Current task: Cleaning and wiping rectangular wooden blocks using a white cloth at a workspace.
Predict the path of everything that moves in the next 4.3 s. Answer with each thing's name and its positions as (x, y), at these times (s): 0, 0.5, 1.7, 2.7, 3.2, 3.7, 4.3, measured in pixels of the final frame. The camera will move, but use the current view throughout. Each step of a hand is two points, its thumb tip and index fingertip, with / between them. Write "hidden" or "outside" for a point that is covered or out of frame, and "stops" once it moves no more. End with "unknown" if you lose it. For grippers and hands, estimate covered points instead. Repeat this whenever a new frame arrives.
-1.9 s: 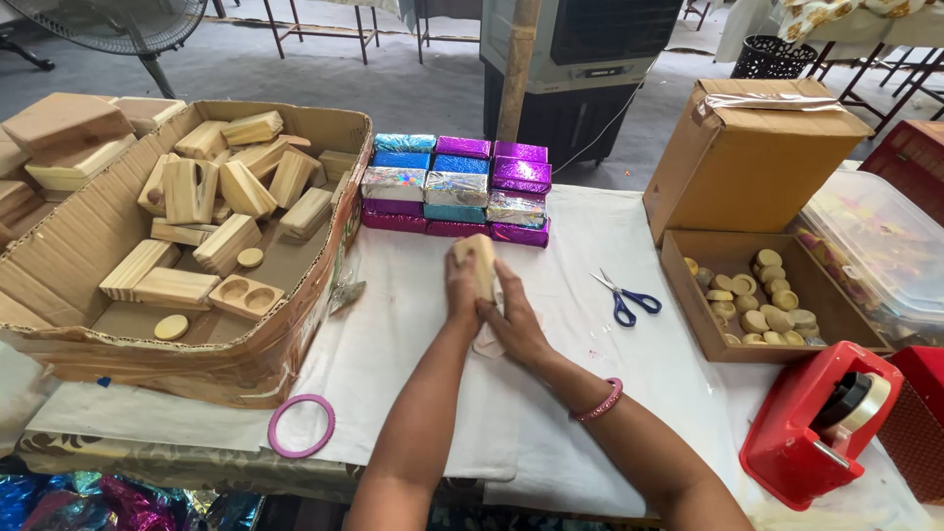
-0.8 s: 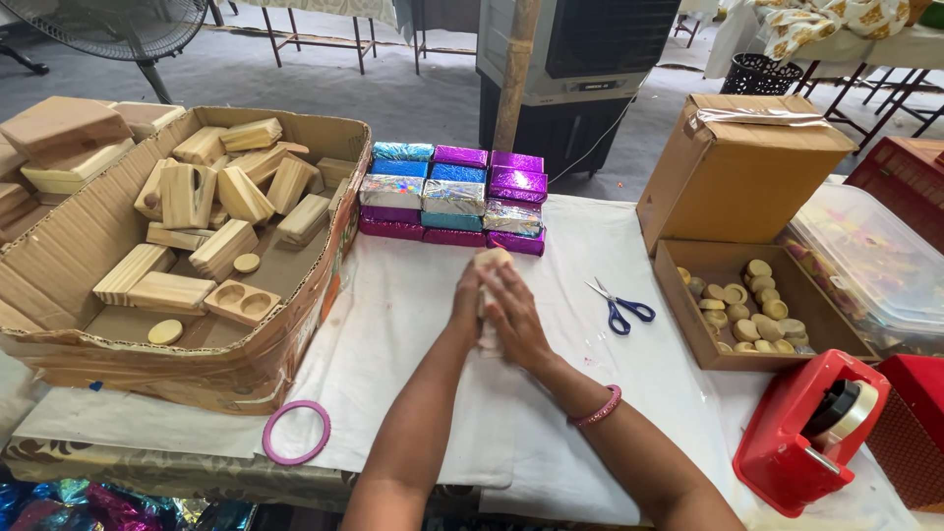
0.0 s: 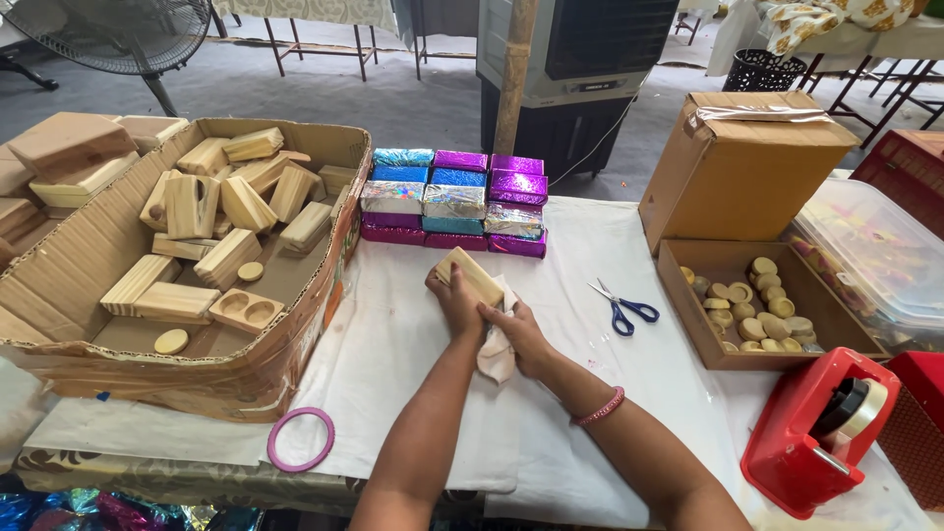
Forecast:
rectangular wooden block: (470, 277) (528, 288) (493, 268) (531, 303) (464, 268) (512, 291) (479, 283)
white wiping cloth: (497, 342) (542, 302) (497, 290) (552, 303) (477, 316) (519, 286) (477, 349)
left hand: (452, 267)/(442, 264) (511, 281)/(524, 279) (473, 269)/(482, 251) (520, 285)/(530, 267) (452, 267)/(460, 258) (507, 281)/(515, 267) (434, 268)/(481, 260)
right hand: (484, 303)/(484, 289) (560, 268)/(560, 253) (506, 288)/(512, 257) (563, 266)/(549, 266) (476, 327)/(466, 317) (508, 284)/(535, 246) (475, 329)/(469, 312)

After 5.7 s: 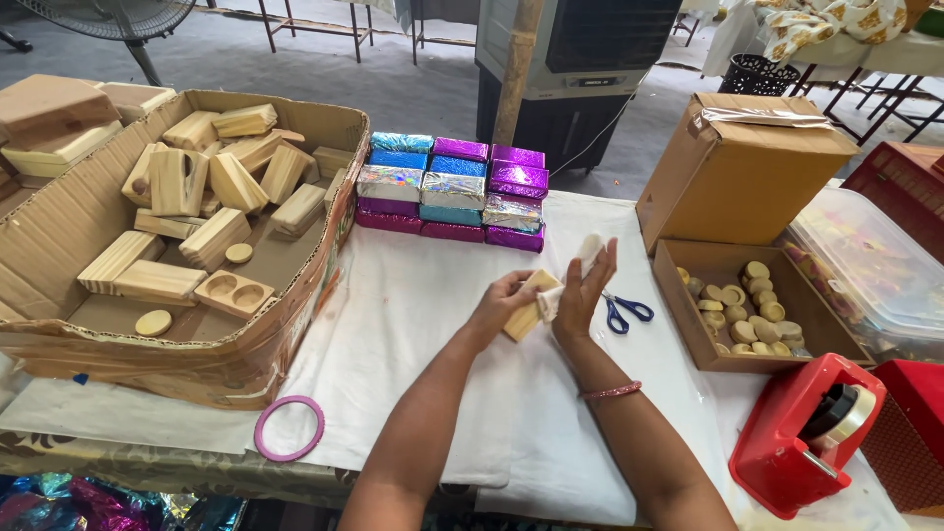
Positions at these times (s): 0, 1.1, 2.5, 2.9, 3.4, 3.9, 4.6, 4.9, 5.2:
rectangular wooden block: (529, 305) (502, 282) (503, 279) (482, 263) (504, 276) (529, 322) (496, 273) stops
white wiping cloth: (568, 280) (502, 297) (547, 276) (482, 289) (551, 287) (539, 278) (496, 274) (508, 269) (515, 295)
left hand: (536, 288)/(541, 275) (496, 264)/(516, 258) (491, 259)/(501, 248) (445, 257)/(484, 257) (504, 265)/(499, 254) (542, 293)/(542, 278) (482, 262)/(494, 249) (481, 260)/(494, 250) (466, 256)/(485, 250)
right hand: (575, 259)/(589, 241) (493, 297)/(501, 264) (519, 282)/(550, 264) (489, 311)/(484, 278) (565, 265)/(568, 251) (548, 267)/(542, 274) (500, 292)/(497, 275) (500, 294)/(503, 268) (496, 320)/(507, 322)

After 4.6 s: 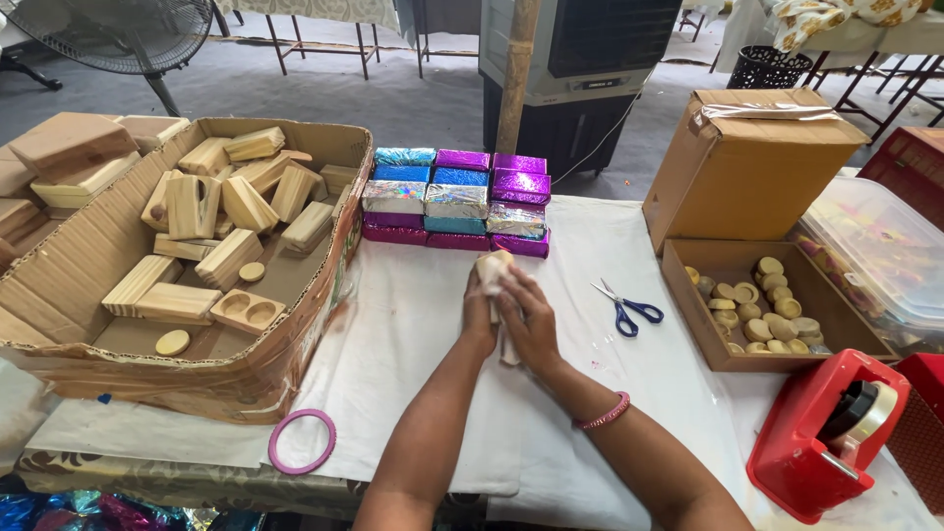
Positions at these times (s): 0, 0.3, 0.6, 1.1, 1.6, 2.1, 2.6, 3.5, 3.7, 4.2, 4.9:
rectangular wooden block: (496, 280) (496, 282) (496, 284) (496, 276) (539, 303) (530, 309) (480, 270) (528, 306) (518, 317) (522, 303) (502, 272)
white wiping cloth: (494, 282) (506, 276) (515, 302) (520, 289) (559, 266) (538, 280) (501, 302) (548, 306) (539, 296) (543, 274) (524, 317)
left hand: (482, 270)/(494, 256) (480, 268)/(494, 258) (465, 266)/(485, 259) (462, 268)/(482, 263) (550, 320)/(539, 281) (541, 320)/(539, 289) (467, 265)/(473, 261) (512, 295)/(513, 281) (519, 297)/(531, 289) (517, 291)/(518, 265) (494, 277)/(448, 253)
right hand: (499, 300)/(496, 283) (499, 301)/(501, 276) (497, 327)/(508, 328) (497, 322)/(487, 290) (566, 268)/(564, 260) (536, 276)/(541, 270) (492, 300)/(509, 277) (556, 273)/(554, 271) (547, 273)/(547, 277) (551, 273)/(552, 265) (514, 288)/(526, 277)

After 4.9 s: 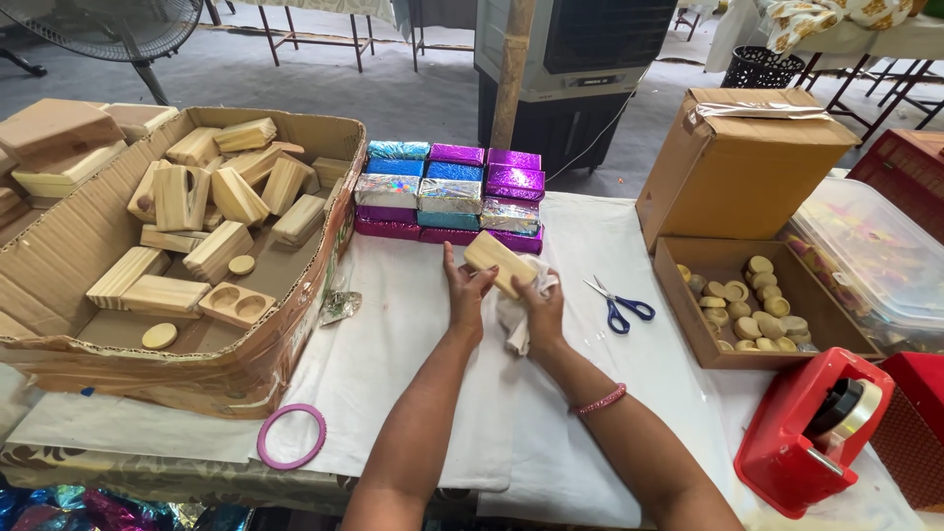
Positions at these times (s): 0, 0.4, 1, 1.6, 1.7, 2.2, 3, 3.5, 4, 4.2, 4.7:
rectangular wooden block: (500, 264) (525, 288) (498, 291) (492, 292) (492, 294) (491, 308) (489, 330) (482, 320) (475, 309) (460, 285) (497, 322)
white wiping cloth: (521, 310) (544, 296) (528, 266) (506, 314) (507, 314) (504, 291) (510, 315) (485, 313) (518, 316) (467, 319) (519, 310)
left hand: (491, 269)/(445, 244) (521, 295)/(521, 272) (489, 277)/(501, 263) (475, 276)/(489, 273) (471, 278)/(489, 274) (480, 284)/(500, 274) (492, 318)/(489, 304) (455, 293)/(473, 287) (461, 293)/(472, 284) (449, 292)/(462, 280) (493, 303)/(493, 287)
right hand: (512, 281)/(524, 270) (550, 271)/(556, 260) (507, 288)/(514, 260) (512, 302)/(514, 311) (516, 305)/(516, 309) (477, 324)/(486, 280) (512, 306)/(512, 294) (467, 339)/(463, 310) (506, 306)/(515, 288) (441, 355)/(442, 319) (531, 282)/(512, 284)

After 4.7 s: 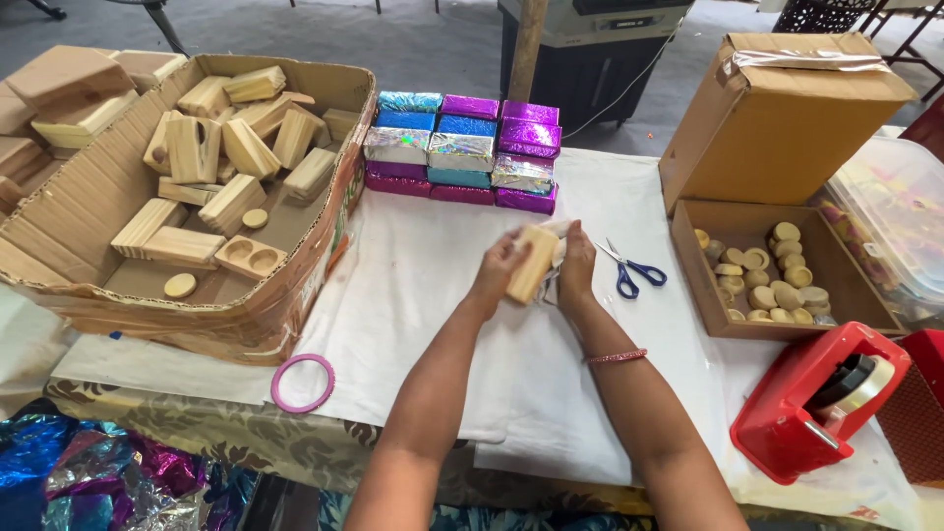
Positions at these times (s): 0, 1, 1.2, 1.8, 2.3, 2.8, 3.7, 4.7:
rectangular wooden block: (531, 265) (494, 230) (472, 228) (486, 225) (523, 263) (529, 290) hidden (533, 241)
white wiping cloth: (555, 254) (508, 238) (488, 265) (494, 250) (555, 252) (561, 283) (508, 254) (541, 275)
left hand: (528, 245)/(528, 230) (483, 231)/(487, 218) (455, 228)/(464, 218) (455, 220)/(480, 212) (516, 237)/(526, 233) (543, 267)/(532, 275) (491, 228)/(507, 221) (509, 232)/(498, 227)
right hand: (569, 224)/(548, 226) (499, 270)/(507, 234) (491, 292)/(487, 261) (499, 288)/(485, 262) (566, 223)/(557, 212) (552, 230)/(520, 237) (493, 261)/(502, 218) (562, 245)/(563, 228)

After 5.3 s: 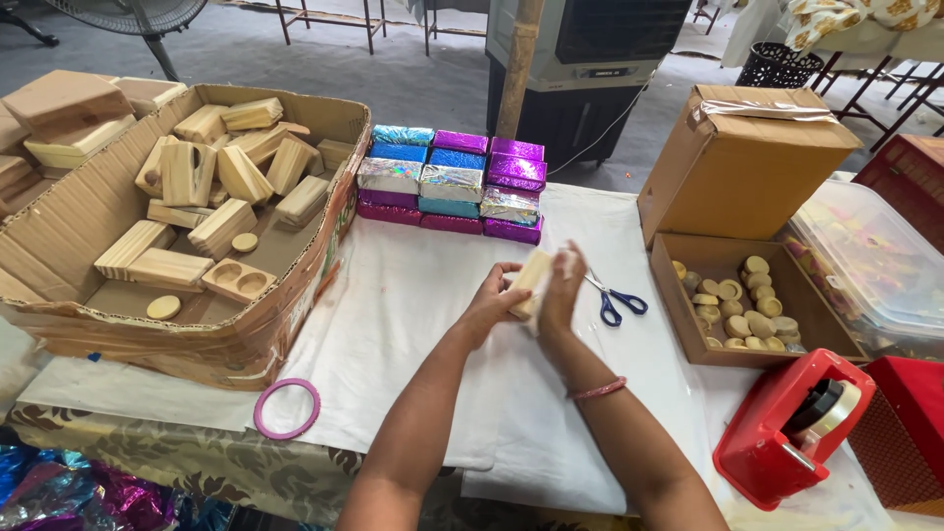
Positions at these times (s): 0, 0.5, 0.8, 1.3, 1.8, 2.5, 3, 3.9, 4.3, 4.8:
rectangular wooden block: (529, 285) (500, 275) (498, 256) (514, 263) (517, 270) (521, 281) (461, 260) (509, 296) (451, 261) (487, 292)
white wiping cloth: (555, 277) (506, 285) (507, 312) (526, 299) (508, 280) (535, 307) (488, 335) (535, 272) (469, 284) (503, 287)
left hand: (529, 290)/(522, 270) (504, 268)/(506, 247) (499, 266)/(473, 233) (500, 275)/(478, 239) (486, 261)/(498, 252) (512, 284)/(512, 255) (447, 255)/(447, 241) (513, 281)/(507, 262) (439, 258)/(460, 247) (485, 261)/(508, 259)
right hand: (565, 254)/(569, 242) (503, 273)/(516, 242) (521, 263)/(513, 258) (538, 267)/(544, 252) (498, 281)/(502, 251) (546, 258)/(555, 237) (477, 309)/(484, 275) (521, 266)/(535, 263) (470, 315)/(468, 289) (494, 283)/(510, 245)

